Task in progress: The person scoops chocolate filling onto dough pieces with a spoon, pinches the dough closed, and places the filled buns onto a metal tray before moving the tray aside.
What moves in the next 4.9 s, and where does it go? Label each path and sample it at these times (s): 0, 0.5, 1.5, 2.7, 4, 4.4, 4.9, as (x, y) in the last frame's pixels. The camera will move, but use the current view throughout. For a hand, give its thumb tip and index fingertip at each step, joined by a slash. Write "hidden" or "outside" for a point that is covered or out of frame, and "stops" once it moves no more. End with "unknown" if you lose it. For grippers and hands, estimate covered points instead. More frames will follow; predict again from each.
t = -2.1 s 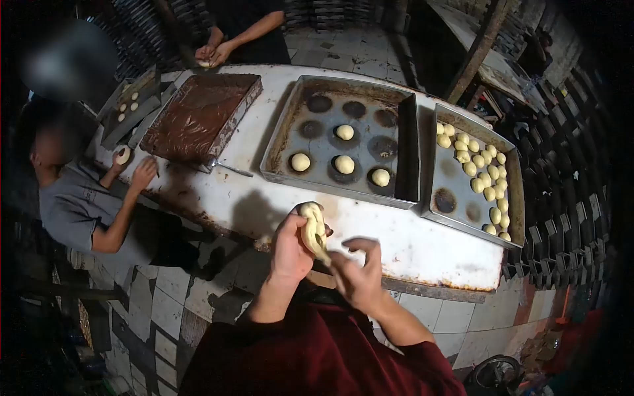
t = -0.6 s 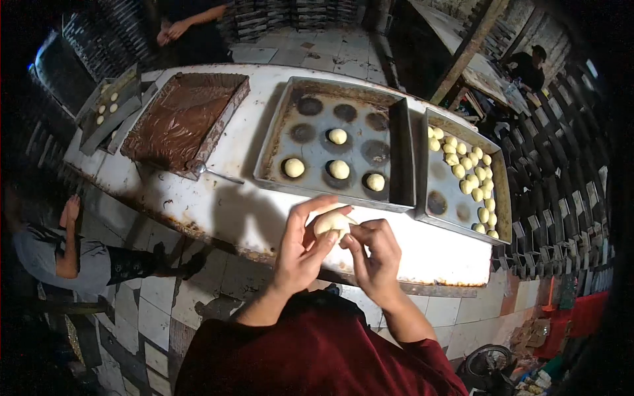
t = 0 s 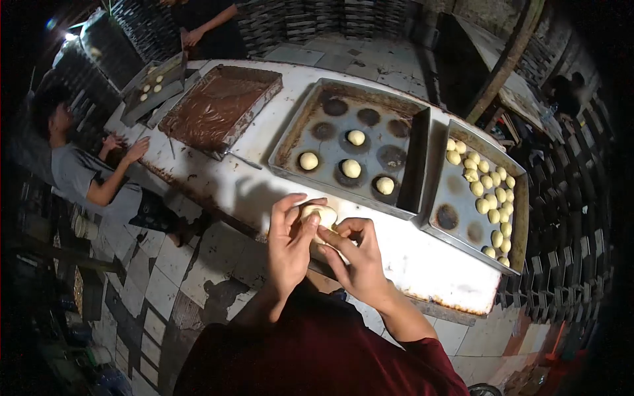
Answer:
metal spoon: (238, 158) (238, 158) (238, 158) (238, 158) (222, 140) (230, 166) (230, 155)
pale dough ball: (319, 217) (298, 184) (325, 131) stops
pale dough ball: hidden hidden hidden (372, 182) (183, 174) (170, 149) (199, 175)
left hand: (313, 218)/(319, 203) (274, 166)/(277, 153) (244, 170)/(267, 169) (254, 198)/(278, 199) (177, 176)/(185, 170) (159, 154)/(170, 146) (191, 171)/(203, 160)
right hand: (331, 245)/(333, 236) (277, 176)/(281, 168) (337, 106)/(347, 97) (365, 191)/(378, 179) (207, 136)/(208, 137) (212, 160)/(208, 150) (197, 154)/(200, 164)

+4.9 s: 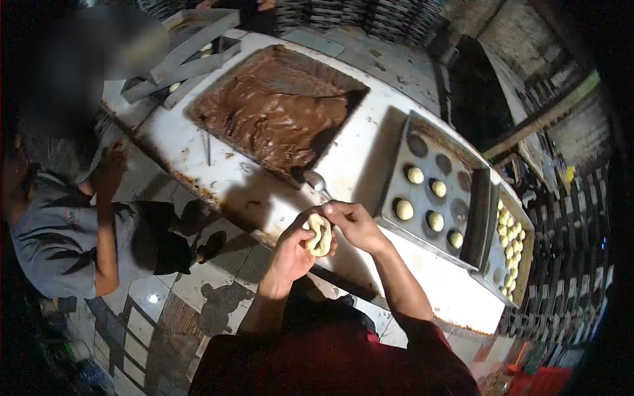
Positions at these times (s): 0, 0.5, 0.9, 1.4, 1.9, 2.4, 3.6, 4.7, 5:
metal spoon: (321, 189) (324, 194) (324, 194) (324, 194) (324, 194) (324, 194) (324, 194) (298, 153) (292, 143)
pale dough ball: (318, 235) (432, 290) (460, 300) (444, 254) (510, 209) (458, 206) stops
pale dough ball: hidden hidden hidden hidden hidden (508, 204) (341, 269) (274, 233) (271, 242)
left hand: (308, 229)/(321, 211) (435, 295)/(441, 278) (465, 305)/(469, 291) (452, 256)/(456, 245) (469, 272)/(469, 256) (418, 253)/(416, 241) (326, 275)/(338, 255) (273, 232)/(273, 223) (273, 249)/(271, 234)
right hand: (328, 211)/(323, 219) (441, 294)/(441, 285) (466, 300)/(469, 296) (453, 254)/(458, 248) (503, 200)/(515, 195) (504, 204)/(508, 198) (343, 210)/(351, 194) (293, 175)/(296, 176) (299, 140)/(303, 138)

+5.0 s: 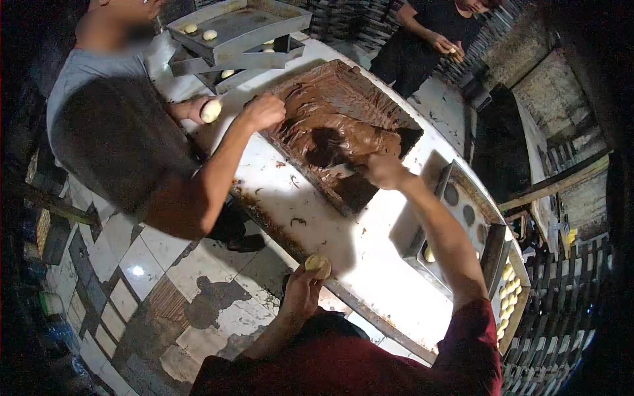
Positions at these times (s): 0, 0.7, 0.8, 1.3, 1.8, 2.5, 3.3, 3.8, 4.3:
metal spoon: (349, 169) (361, 205) (357, 208) (365, 219) (361, 228) stops
pale dough ball: (317, 266) (348, 211) (347, 201) (340, 239) (375, 266) (432, 310) (406, 301) (441, 316) (452, 313)
left hand: (319, 274)/(318, 258) (330, 204)/(347, 197) (329, 195)/(349, 189) (342, 237)/(335, 207) (380, 273)/(392, 268) (451, 314)/(454, 307) (432, 317)/(441, 295) (465, 332)/(473, 323) (485, 323)/(488, 310)
right hand: (364, 172)/(366, 171) (378, 219)/(375, 203) (373, 221)/(373, 203) (371, 230)/(371, 221) (395, 294)/(397, 285) (453, 335)/(460, 328) (436, 312)/(439, 307) (469, 327)/(470, 321) (475, 325)/(478, 320)

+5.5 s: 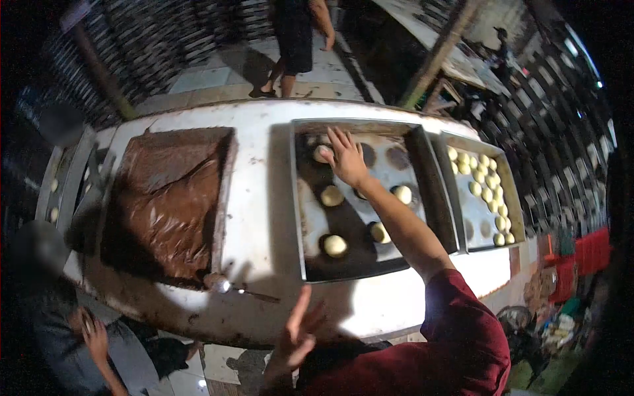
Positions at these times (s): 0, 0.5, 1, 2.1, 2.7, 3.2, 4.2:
metal spoon: (236, 289) (236, 289) (236, 289) hidden (219, 288) (228, 278) (244, 284)
pale dough ball: hidden (461, 168) (393, 312) (210, 346) (171, 319) (229, 334) (403, 332)
left hand: (312, 333)/(307, 290) (360, 342)/(355, 323) (386, 324)/(393, 306) (204, 358)/(206, 343) (157, 330)/(163, 319) (215, 342)/(207, 317) (415, 330)/(412, 317)
right hand: (327, 150)/(333, 135) (468, 165)/(473, 168) (430, 336)/(430, 331) (178, 277)/(181, 272) (232, 309)/(203, 307) (213, 312)/(219, 317) (414, 324)/(412, 319)

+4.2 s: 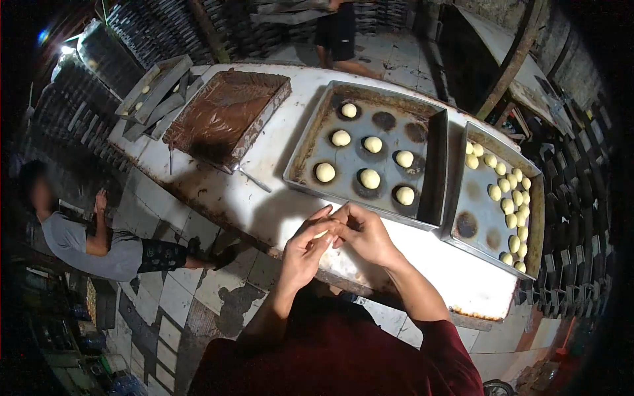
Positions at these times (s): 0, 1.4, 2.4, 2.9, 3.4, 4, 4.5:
metal spoon: (248, 176) (248, 176) (248, 176) (248, 176) (242, 167) (212, 153) (236, 165)
pale dough ball: (321, 234) (384, 70) (381, 120) stops
pale dough ball: hidden hidden (471, 161) (295, 226) (213, 206) (192, 190) (171, 163)
left hand: (330, 234)/(331, 216) (275, 149)/(313, 158) (266, 250)/(278, 240) (289, 222)/(302, 218) (214, 209)/(216, 199) (185, 190)/(193, 185) (163, 166)/(172, 157)
right hand: (331, 227)/(333, 222) (375, 56)/(377, 56) (472, 155)/(477, 155) (294, 257)/(294, 252) (237, 173)/(244, 168) (211, 151)/(214, 150) (235, 177)/(227, 160)

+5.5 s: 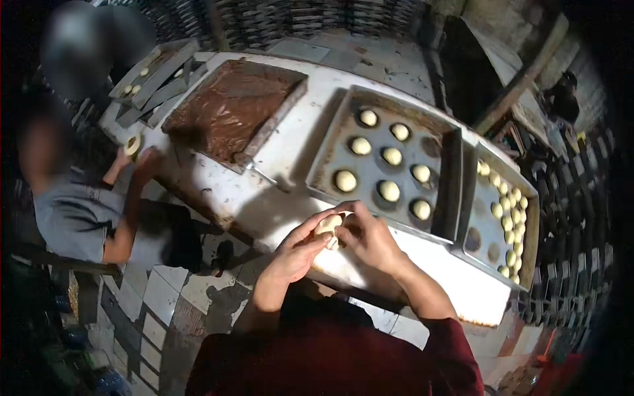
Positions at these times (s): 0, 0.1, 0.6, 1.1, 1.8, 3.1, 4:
pale dough ball: (329, 229) (344, 238) (364, 229) (306, 176) (429, 138) (436, 148) (436, 148)
pale dough ball: hidden hidden hidden hidden hidden (505, 239) (503, 338)
left hand: (326, 232)/(332, 210) (348, 243)/(350, 217) (367, 227)/(366, 208) (306, 172)/(309, 165) (370, 174)/(394, 187) (442, 322)/(445, 313) (506, 341)/(501, 332)
right hand: (338, 230)/(341, 220) (359, 237)/(359, 230) (379, 241)/(381, 233) (315, 189)/(321, 182) (423, 130)/(435, 117) (506, 239)/(509, 233) (522, 319)/(519, 317)

